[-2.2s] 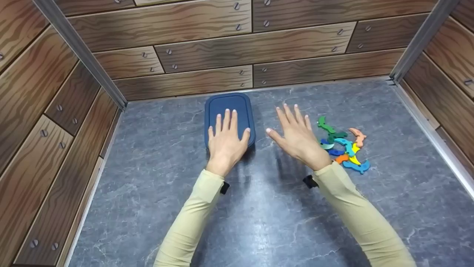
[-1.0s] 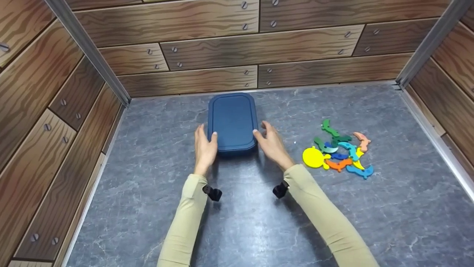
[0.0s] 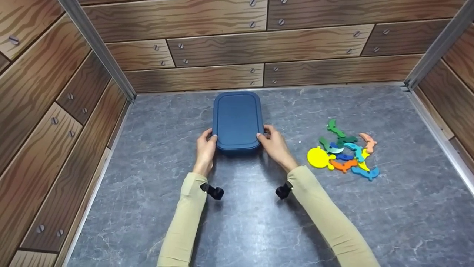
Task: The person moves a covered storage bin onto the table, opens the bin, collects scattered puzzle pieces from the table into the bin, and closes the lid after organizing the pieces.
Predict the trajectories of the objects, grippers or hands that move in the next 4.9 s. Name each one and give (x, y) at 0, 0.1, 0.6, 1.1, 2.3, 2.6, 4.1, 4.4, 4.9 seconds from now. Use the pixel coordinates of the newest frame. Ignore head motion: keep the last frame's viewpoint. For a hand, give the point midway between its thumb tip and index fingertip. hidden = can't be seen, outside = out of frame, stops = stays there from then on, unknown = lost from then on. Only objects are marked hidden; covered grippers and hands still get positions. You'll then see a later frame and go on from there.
dark blue storage bin: (238, 128) (238, 128) (239, 130) (242, 133) (251, 139) (253, 141) (262, 147) (263, 148) (267, 150)
dark blue bin lid: (238, 121) (238, 121) (239, 124) (242, 126) (250, 133) (253, 134) (262, 141) (264, 142) (268, 145)
left hand: (223, 136) (223, 136) (224, 139) (225, 142) (233, 150) (235, 151) (243, 158) (244, 159) (248, 162)
right hand: (265, 133) (265, 134) (267, 137) (270, 140) (281, 146) (284, 148) (293, 156) (294, 157) (299, 160)

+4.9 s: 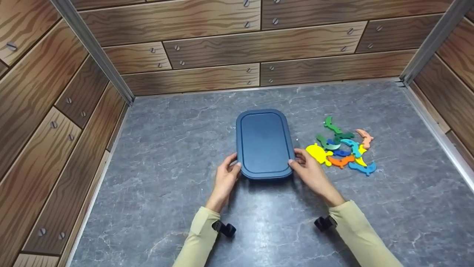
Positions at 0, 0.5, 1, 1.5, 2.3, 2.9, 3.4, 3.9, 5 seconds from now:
dark blue bin lid: (264, 143) (268, 146) (270, 149) (271, 150) (270, 149) (268, 147) (259, 144) (246, 144) (219, 148)
left hand: (246, 160) (249, 164) (251, 167) (252, 169) (252, 167) (248, 166) (238, 165) (225, 164) (199, 170)
right hand: (296, 158) (300, 161) (303, 164) (305, 167) (306, 166) (303, 164) (294, 163) (280, 164) (255, 170)

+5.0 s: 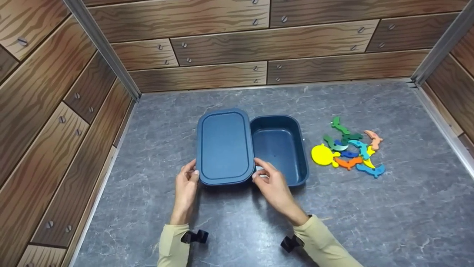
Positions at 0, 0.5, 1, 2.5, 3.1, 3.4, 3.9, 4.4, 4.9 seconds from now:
dark blue bin lid: (225, 146) (215, 148) (208, 153) (212, 157) stops
left hand: (205, 168) (195, 170) (189, 174) (194, 176) (211, 170) (224, 168) (246, 167) (256, 161) (260, 159)
right hand: (261, 170) (248, 175) (239, 181) (239, 185) (241, 187) (245, 189) (261, 182) (278, 178) (295, 175)

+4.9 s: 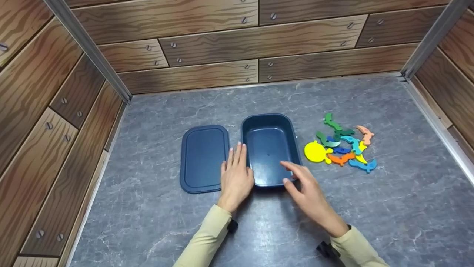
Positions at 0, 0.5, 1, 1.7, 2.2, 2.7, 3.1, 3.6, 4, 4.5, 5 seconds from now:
bright green lizard puzzle piece: (331, 122) (331, 122) (331, 122) (331, 122) (331, 122) (331, 122) (331, 122) (327, 123) (321, 122) (315, 122) (303, 125)
right hand: (288, 173) (307, 164) (324, 150) (333, 132) (335, 125) (333, 126) (333, 127) (328, 126) (323, 126) (317, 126) (307, 130)

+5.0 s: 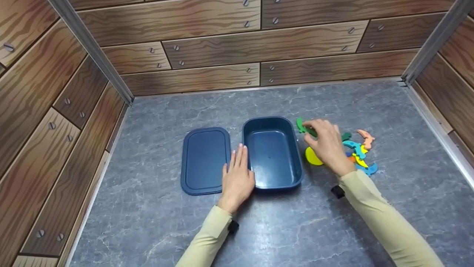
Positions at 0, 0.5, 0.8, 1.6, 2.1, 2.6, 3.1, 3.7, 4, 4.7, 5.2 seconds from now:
bright green lizard puzzle piece: (304, 128) (289, 133) (280, 139) (265, 153) (265, 162) stops
right hand: (308, 133) (294, 139) (286, 144) (273, 157) (275, 157) (290, 153) (308, 151) (316, 155) stops

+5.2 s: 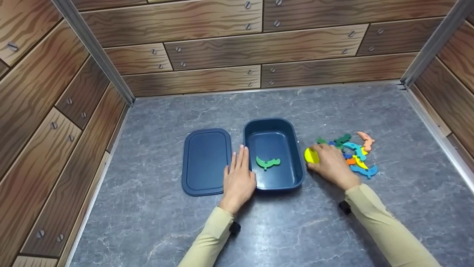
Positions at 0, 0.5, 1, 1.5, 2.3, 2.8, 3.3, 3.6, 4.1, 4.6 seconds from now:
yellow turtle puzzle piece: (313, 156) (314, 155) (315, 150) (311, 143) (288, 142) (275, 144) (269, 150) stops
right hand: (314, 158) (314, 158) (315, 152) (311, 146) (289, 146) (276, 149) (270, 154) (269, 154) (275, 152) (291, 146)

